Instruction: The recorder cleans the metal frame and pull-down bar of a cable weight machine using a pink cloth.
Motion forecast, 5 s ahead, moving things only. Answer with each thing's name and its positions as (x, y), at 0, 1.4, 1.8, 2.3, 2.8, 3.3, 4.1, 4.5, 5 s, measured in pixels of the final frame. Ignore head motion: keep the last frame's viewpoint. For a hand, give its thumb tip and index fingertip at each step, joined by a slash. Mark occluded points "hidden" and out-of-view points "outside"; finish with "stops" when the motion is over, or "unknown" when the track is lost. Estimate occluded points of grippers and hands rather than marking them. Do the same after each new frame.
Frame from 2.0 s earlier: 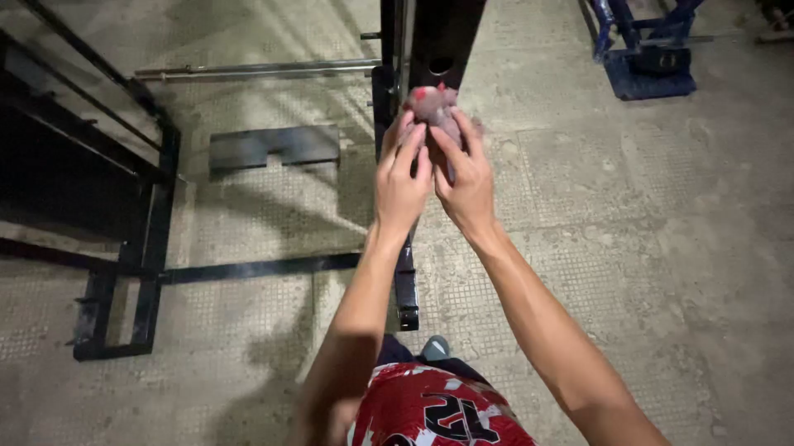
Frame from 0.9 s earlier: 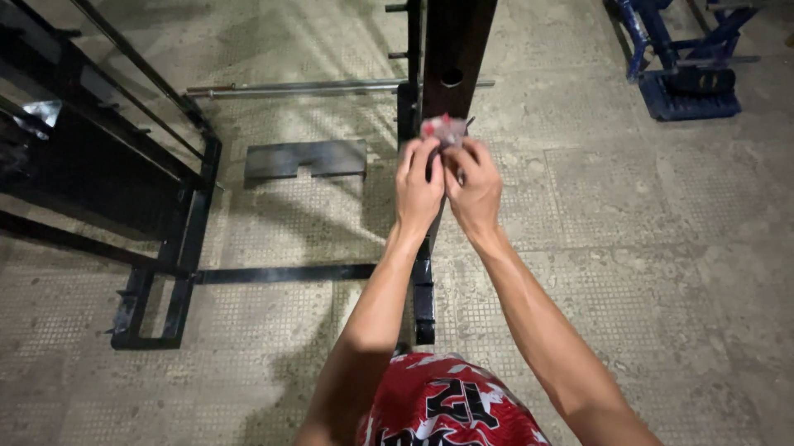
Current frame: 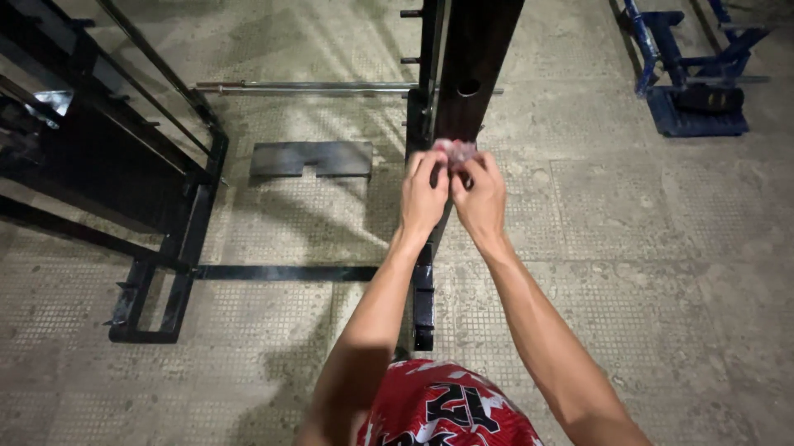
pink cloth: (455, 154) (447, 190) (443, 201) (435, 215) (438, 213) (458, 190) (497, 133) (507, 142) (497, 122)
left hand: (443, 166)/(442, 155) (433, 199)/(434, 192) (430, 207)/(431, 199) (431, 225)/(430, 207) (432, 226)/(429, 208) (450, 198)/(444, 183) (489, 157)/(484, 145) (507, 165)/(504, 150) (508, 158)/(505, 132)
right hand: (455, 176)/(458, 166) (451, 202)/(451, 198) (445, 210)/(446, 204) (433, 233)/(430, 216) (441, 228)/(440, 214) (469, 205)/(463, 197) (514, 164)/(516, 139) (519, 159)/(515, 141) (520, 156)/(507, 125)

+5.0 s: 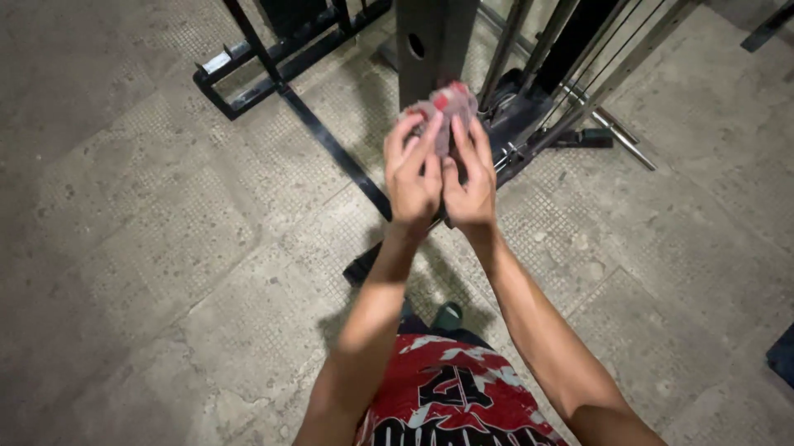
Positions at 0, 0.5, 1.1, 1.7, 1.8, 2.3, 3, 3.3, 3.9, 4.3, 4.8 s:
pink cloth: (447, 109) (445, 132) (441, 146) (436, 166) (436, 160) (436, 175) (433, 195) (434, 193) (431, 201) (438, 195) (462, 199)
left hand: (431, 151)/(437, 120) (428, 160)/(436, 135) (425, 164)/(430, 146) (422, 183)/(426, 171) (424, 177)/(426, 168) (421, 196)/(423, 180) (423, 211)/(427, 195) (420, 206)/(423, 191) (421, 213)/(423, 194) (426, 205)/(420, 190) (445, 204)/(439, 196)
right hand: (451, 163)/(456, 122) (445, 178)/(453, 135) (446, 177)/(448, 146) (447, 193)/(445, 169) (449, 185)/(447, 160) (442, 193)/(442, 173) (439, 201)/(439, 188) (439, 197)/(441, 179) (429, 205)/(433, 191) (433, 202)/(446, 185) (458, 203)/(467, 195)

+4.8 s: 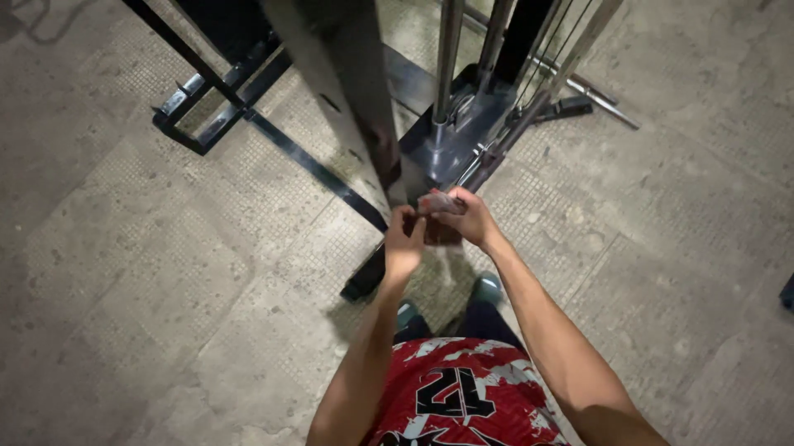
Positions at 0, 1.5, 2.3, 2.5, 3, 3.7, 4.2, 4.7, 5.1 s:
pink cloth: (439, 211) (524, 225) (509, 194) (516, 202) (515, 182) (525, 145) (528, 133) (523, 140) (522, 144)
left hand: (423, 218)/(414, 211) (523, 231)/(517, 225) (496, 203)/(468, 157) (478, 188)/(450, 164) (476, 179)/(464, 141) (457, 135)/(445, 115) (452, 125)/(450, 117) (511, 119)/(495, 123) (503, 128)/(482, 102)
right hand: (436, 215)/(443, 206) (566, 193)/(562, 192) (543, 215)/(539, 159) (552, 186)/(543, 163) (552, 170)/(562, 145) (595, 108)/(598, 105) (607, 90)/(610, 97) (533, 141)/(544, 101) (539, 130)/(538, 112)

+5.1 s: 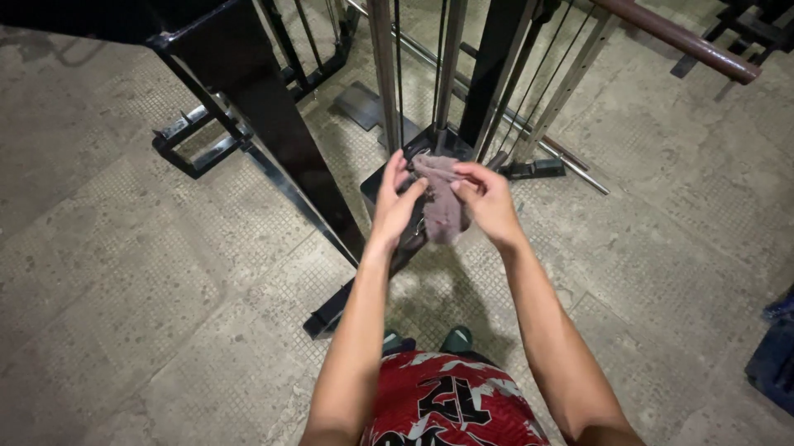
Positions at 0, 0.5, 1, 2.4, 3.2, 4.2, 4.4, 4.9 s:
pink cloth: (439, 196) (446, 193) (451, 210) (416, 197) (400, 194) (398, 187) (403, 194) (418, 191)
left hand: (421, 179)/(406, 155) (428, 183)/(420, 176) (441, 222)/(416, 179) (405, 211)/(381, 192) (420, 221)/(399, 187) (418, 218)/(402, 183) (420, 226)/(409, 188) (435, 210)/(424, 186)
right hand: (454, 185)/(453, 169) (478, 178)/(480, 162) (465, 198)/(467, 181) (428, 198)/(428, 177) (418, 219)/(407, 184) (416, 217)/(409, 187) (423, 212)/(414, 184) (426, 204)/(421, 174)

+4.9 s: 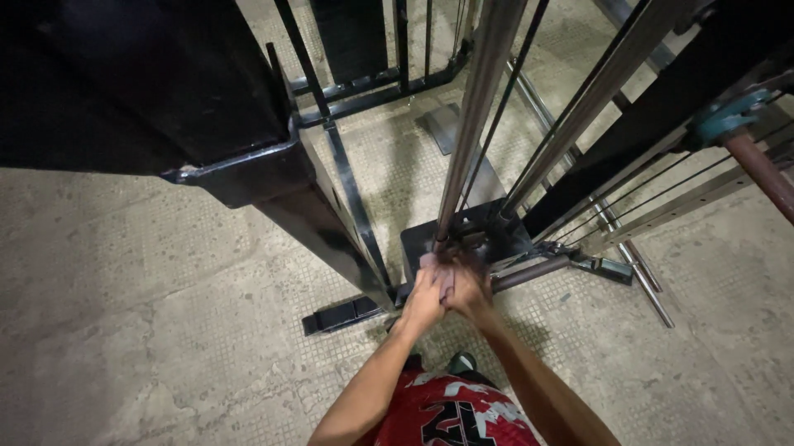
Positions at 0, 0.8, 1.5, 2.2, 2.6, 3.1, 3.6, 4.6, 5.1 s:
pink cloth: (438, 271) (452, 257) (453, 259) (448, 262) (453, 259) (475, 255) (499, 249) (512, 249) (520, 255)
left hand: (447, 297)/(447, 269) (455, 302)/(453, 266) (459, 304)/(455, 260) (452, 289)/(447, 257) (450, 294)/(458, 258) (485, 302)/(492, 262) (521, 298)/(506, 259) (527, 298)/(517, 264) (531, 299)/(515, 261)
right hand: (440, 288)/(448, 256) (456, 287)/(455, 254) (462, 287)/(463, 253) (464, 286)/(454, 255) (464, 279)/(458, 254) (485, 272)/(479, 250) (510, 269)/(505, 243) (519, 273)/(516, 241) (520, 276)/(522, 250)

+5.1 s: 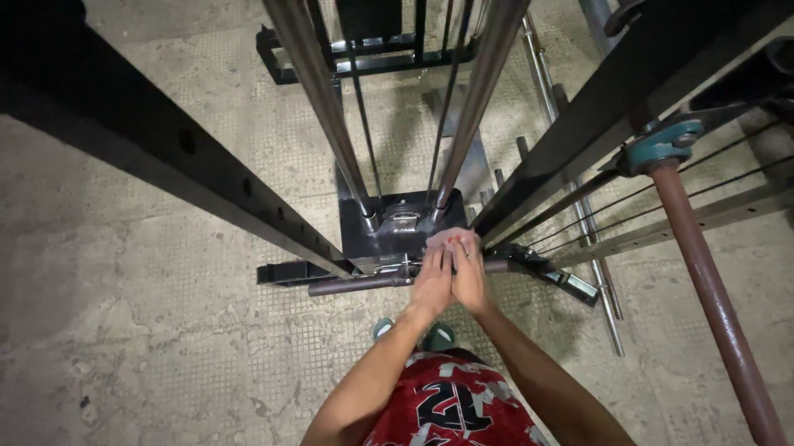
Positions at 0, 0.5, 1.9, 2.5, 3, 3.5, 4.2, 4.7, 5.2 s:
pink cloth: (452, 243) (414, 273) (425, 287) (403, 259) (404, 253) (424, 240) (383, 263) (391, 239) (402, 235)
brown pull-down bar: (407, 278) (402, 283) (401, 302) (398, 270) (373, 287) (359, 306) (353, 324) (358, 315) (368, 314)
left hand: (453, 289)/(447, 248) (393, 274)/(391, 274) (408, 312)/(394, 292) (405, 281)/(396, 263) (405, 280)/(387, 274) (397, 293)/(387, 286) (369, 268)/(396, 283) (369, 271)/(397, 302) (377, 262)/(407, 295)
right hand: (444, 263)/(452, 238) (425, 274)/(422, 266) (441, 283)/(440, 276) (407, 275)/(412, 260) (410, 265)/(413, 257) (419, 251)/(428, 240) (391, 270)/(401, 264) (395, 245)/(418, 216) (400, 232)/(422, 210)

